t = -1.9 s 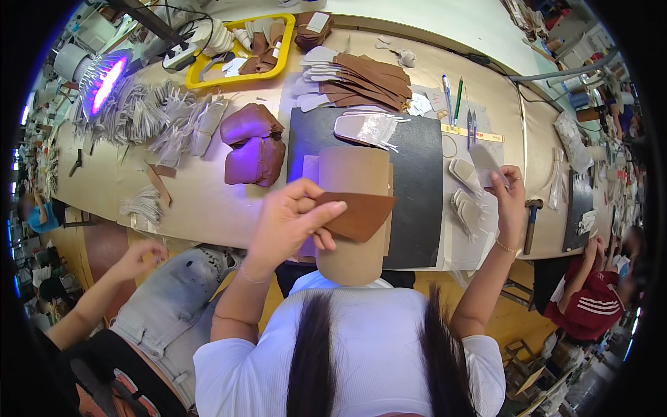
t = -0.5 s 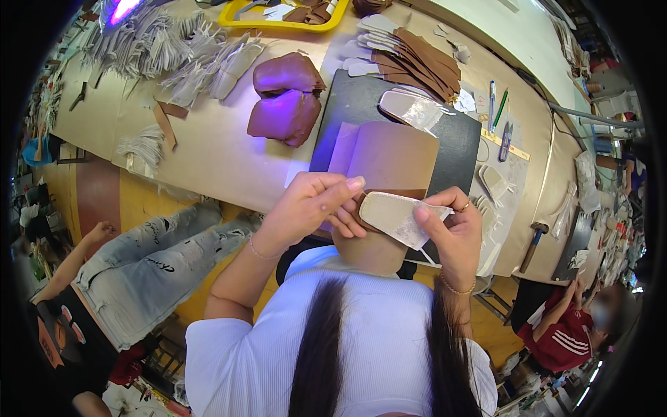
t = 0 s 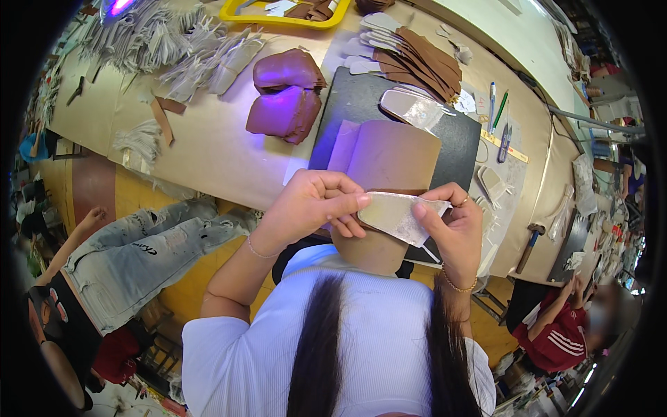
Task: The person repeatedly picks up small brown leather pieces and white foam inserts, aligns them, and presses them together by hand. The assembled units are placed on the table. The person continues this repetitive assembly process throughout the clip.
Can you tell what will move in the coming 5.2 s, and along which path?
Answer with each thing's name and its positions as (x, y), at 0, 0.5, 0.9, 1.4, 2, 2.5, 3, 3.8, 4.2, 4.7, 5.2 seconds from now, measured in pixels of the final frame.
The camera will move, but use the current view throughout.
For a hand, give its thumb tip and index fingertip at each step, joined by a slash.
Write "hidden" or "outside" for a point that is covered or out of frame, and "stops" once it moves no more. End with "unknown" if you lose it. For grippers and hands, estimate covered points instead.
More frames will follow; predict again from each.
brown leather piece: (392, 192) (393, 190) (390, 190) (414, 183) (402, 195) hidden hidden hidden hidden hidden hidden
white foam insert: (396, 217) (391, 211) (387, 211) (417, 196) (402, 215) (426, 107) (419, 108) stops
brown leather piece: hidden hidden hidden hidden hidden hidden hidden hidden hidden (287, 115) (396, 202)
left hand: (365, 194)/(363, 205) (355, 197)/(351, 201) (350, 199)/(348, 202) (360, 188)/(355, 191) (369, 193)/(367, 194) (253, 108)/(248, 94) (254, 116)/(244, 106) (245, 116)/(237, 106) (254, 113)/(244, 108) (271, 129)/(259, 128) (382, 193)/(371, 183)
right hand: (414, 206)/(421, 201) (421, 201)/(426, 180) (417, 194)/(431, 174) (345, 257)/(348, 197) (464, 226)/(459, 166) (446, 105)/(446, 94) (487, 142)/(497, 132) (490, 191)/(496, 183) (492, 190)/(500, 180) (487, 185)/(492, 170) (484, 183)/(492, 174)

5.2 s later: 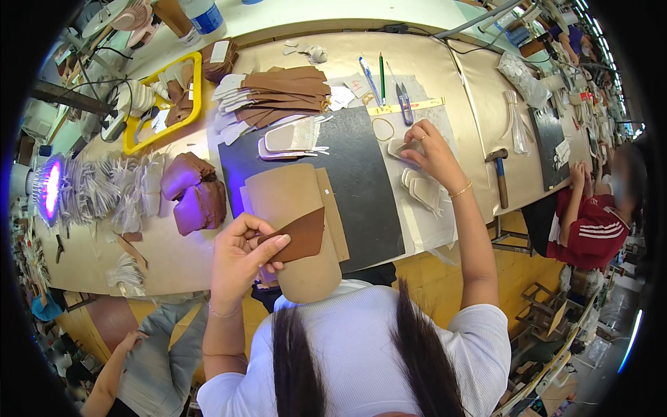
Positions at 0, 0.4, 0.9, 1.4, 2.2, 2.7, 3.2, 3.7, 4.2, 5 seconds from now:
brown leather piece: (298, 236) (288, 238) (295, 237) (272, 232) (269, 247) (269, 251) (283, 223) (289, 220) (289, 219) (302, 223)
white foam insert: (402, 150) (408, 149) (407, 127) (271, 253) (281, 248) (280, 249) (284, 244) (290, 240) (293, 231) (311, 239)
left hand: (280, 236)/(269, 232) (268, 237)/(267, 233) (267, 236)/(271, 238) (253, 226)/(272, 241) (257, 231)/(273, 239) (258, 232)/(273, 240) (274, 245)/(272, 240) (272, 244)/(272, 242) (269, 246)/(268, 241) (278, 244)/(275, 239)
right hand: (407, 154)/(409, 140) (422, 155)/(417, 142) (420, 133)/(413, 115) (292, 237)/(289, 221) (297, 232)/(298, 219) (294, 233)/(293, 219) (295, 233)/(287, 206) (304, 225)/(295, 172) (293, 269)/(255, 230) (360, 230)/(352, 163)

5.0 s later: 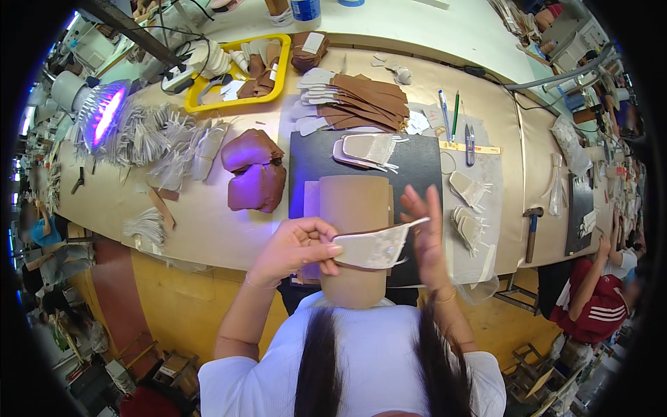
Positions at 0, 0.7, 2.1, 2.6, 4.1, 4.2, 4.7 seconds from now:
white foam insert: (371, 248) (371, 147) stops
brown leather piece: hidden hidden (261, 186) (355, 240) (353, 224) stops
white foam insert: (467, 188) (467, 188) (467, 190) (438, 216) (363, 244) stops
left hand: (336, 245)/(334, 240) (236, 189)/(231, 178) (245, 197)/(240, 196) (332, 228)/(328, 237) (335, 237)/(332, 239) stops
right hand: (423, 252)/(423, 189) (392, 140)/(401, 123) (473, 195)/(482, 193) (453, 211)/(452, 202) (375, 235)/(374, 209) (377, 234)/(375, 206) (374, 238)/(379, 191)

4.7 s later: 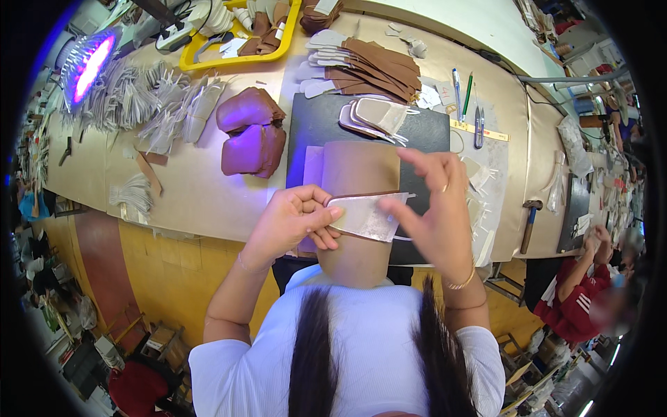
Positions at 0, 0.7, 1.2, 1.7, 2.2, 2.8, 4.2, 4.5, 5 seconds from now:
white foam insert: (365, 216) (361, 217) (402, 187) (379, 112) stops
brown leather piece: hidden hidden hidden hidden hidden (249, 149) (346, 202) (352, 204) (352, 202)
white foam insert: (476, 172) (476, 172) (476, 172) (476, 172) (476, 172) (474, 174) (364, 226) stops
left hand: (338, 210)/(334, 210) (333, 210)/(327, 211) (328, 187)/(326, 185) (232, 154)/(228, 138) (224, 153)/(216, 144) (228, 156)/(220, 157) (326, 184)/(339, 215) (332, 191)/(337, 216) (330, 192)/(336, 214)
right hand: (383, 212)/(394, 161) (379, 259)/(395, 179) (421, 174)/(420, 145) (391, 106)/(400, 92) (481, 171)/(486, 159) (477, 181)/(485, 177) (375, 208)/(381, 204) stops

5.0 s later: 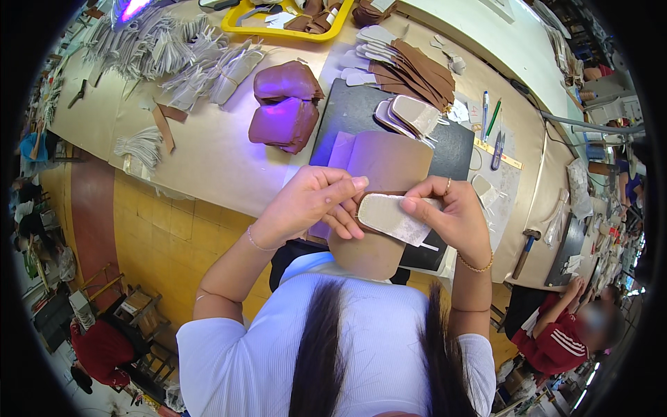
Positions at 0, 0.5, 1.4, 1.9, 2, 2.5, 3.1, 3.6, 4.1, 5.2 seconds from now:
white foam insert: (394, 218) (392, 216) (396, 210) (377, 212) (384, 213) (437, 151) (422, 117) stops
brown leather piece: hidden hidden hidden hidden hidden hidden hidden (277, 120) (393, 198) (384, 193)
white foam insert: (485, 190) (485, 190) (485, 190) (485, 190) (485, 190) (485, 190) (485, 190) (485, 190) (486, 194) (402, 215)
left hand: (363, 179)/(361, 202) (365, 206)/(356, 201) (354, 203)/(350, 197) (355, 206)/(350, 202) (354, 205)/(350, 202) (321, 150)/(320, 143) (254, 121)/(252, 110) (261, 129)/(254, 127) (376, 194)/(364, 191) (368, 180)/(369, 207)
right hand: (404, 204)/(406, 202) (400, 207)/(406, 196) (376, 245)/(410, 183) (370, 266)/(396, 192) (391, 245)/(418, 186) (456, 149)/(454, 136) (481, 148)/(490, 139) (483, 201)/(493, 185) (485, 204)/(492, 201) (416, 201)/(415, 197)

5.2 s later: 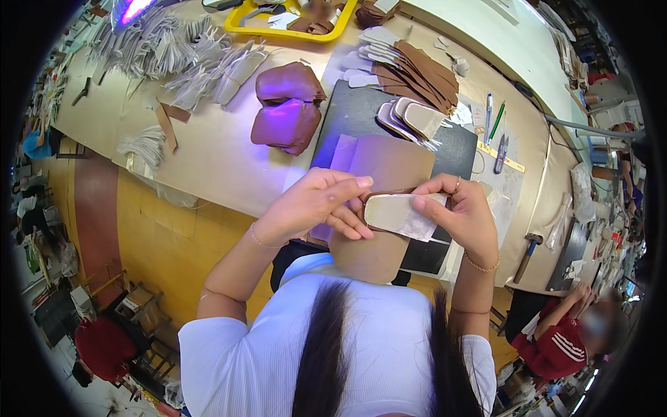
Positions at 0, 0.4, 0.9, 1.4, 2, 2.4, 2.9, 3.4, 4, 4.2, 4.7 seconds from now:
brown leather piece: (384, 192) (389, 189) (396, 186) (390, 186) (368, 190) (392, 185) hidden hidden hidden hidden hidden
white foam insert: (400, 215) (398, 210) (402, 207) (397, 205) (376, 208) (396, 204) (428, 115) stops
brown leather piece: hidden hidden hidden hidden hidden hidden hidden (278, 122) (356, 196) (377, 206) (379, 187)
white foam insert: hidden hidden (493, 191) (493, 191) (493, 191) (493, 191) (493, 191) (493, 191) (503, 192) (495, 188) (395, 212)
left hand: (368, 178)/(369, 205) (370, 190)/(368, 203) (365, 202)/(360, 202) (360, 200)/(356, 200) (352, 202)/(350, 201) (360, 202)/(360, 200) (259, 122)/(258, 106) (248, 124)/(245, 113) (340, 175)/(335, 166) (361, 191)/(354, 189) (357, 168)/(364, 195)
right hand: (416, 200)/(415, 196) (413, 197)/(413, 194) (421, 196)/(425, 168) (418, 193)/(436, 161) (367, 250)/(386, 181) (447, 233)/(447, 167) (443, 111)/(439, 105) (482, 167)/(490, 155) (497, 199)/(505, 194) (500, 195)/(504, 194) (415, 203)/(419, 199)

